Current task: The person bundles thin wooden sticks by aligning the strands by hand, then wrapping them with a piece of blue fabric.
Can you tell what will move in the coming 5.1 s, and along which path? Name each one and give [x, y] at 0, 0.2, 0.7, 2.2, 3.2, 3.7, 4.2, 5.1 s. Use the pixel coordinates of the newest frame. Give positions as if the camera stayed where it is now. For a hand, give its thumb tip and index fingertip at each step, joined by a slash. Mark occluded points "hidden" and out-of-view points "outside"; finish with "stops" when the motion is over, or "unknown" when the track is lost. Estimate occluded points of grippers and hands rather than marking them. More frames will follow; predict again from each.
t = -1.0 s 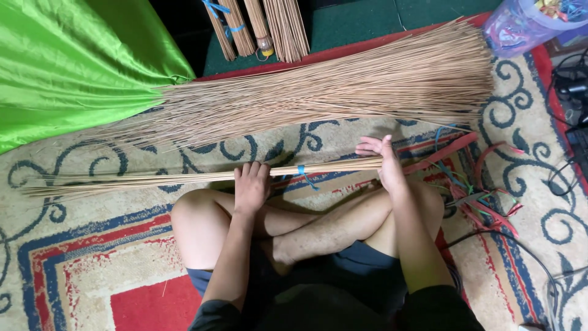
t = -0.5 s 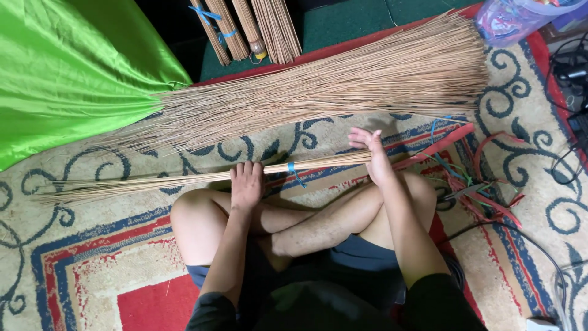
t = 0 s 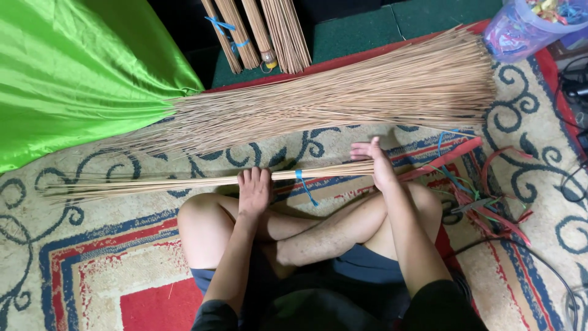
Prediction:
slim bundle of thin wooden sticks: [216, 182] [218, 180] [222, 183] [233, 177] [230, 177] [229, 178] stops
blue fabric strip: [299, 175] [300, 171] [302, 174] [303, 169] [296, 168] [296, 163] stops
left hand: [269, 181]/[266, 177] [267, 180]/[266, 174] [284, 185]/[274, 172] [312, 178]/[296, 168] [302, 178]/[291, 170] [302, 169]/[295, 169] [302, 165]/[294, 171] [298, 167]/[291, 169]
right hand: [378, 136]/[354, 144] [395, 134]/[380, 131] [396, 139]/[388, 141] [390, 133]/[370, 131] [388, 133]/[362, 132] [376, 134]/[361, 134] [377, 134]/[372, 134] [297, 176]/[302, 171]

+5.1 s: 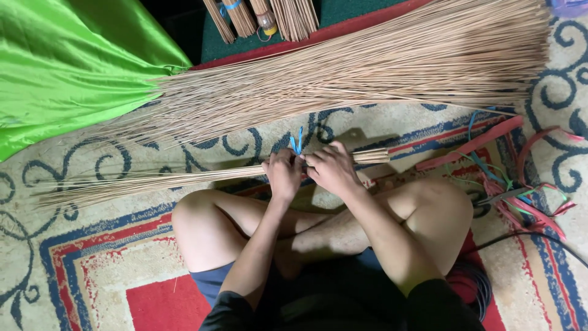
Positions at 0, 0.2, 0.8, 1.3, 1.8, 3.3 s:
blue fabric strip: [298, 149] [297, 150] [302, 160] [304, 158] [296, 155] [311, 154]
left hand: [303, 157]/[296, 159] [302, 157]/[295, 158] [302, 165]/[302, 162] [302, 158]/[301, 160] [294, 154]/[295, 156] [313, 167]/[305, 162]
right hand: [302, 169]/[308, 162] [307, 165]/[307, 162] [308, 171]/[309, 169] [307, 162]/[310, 164] [304, 163]/[304, 159] [304, 156]/[306, 157]

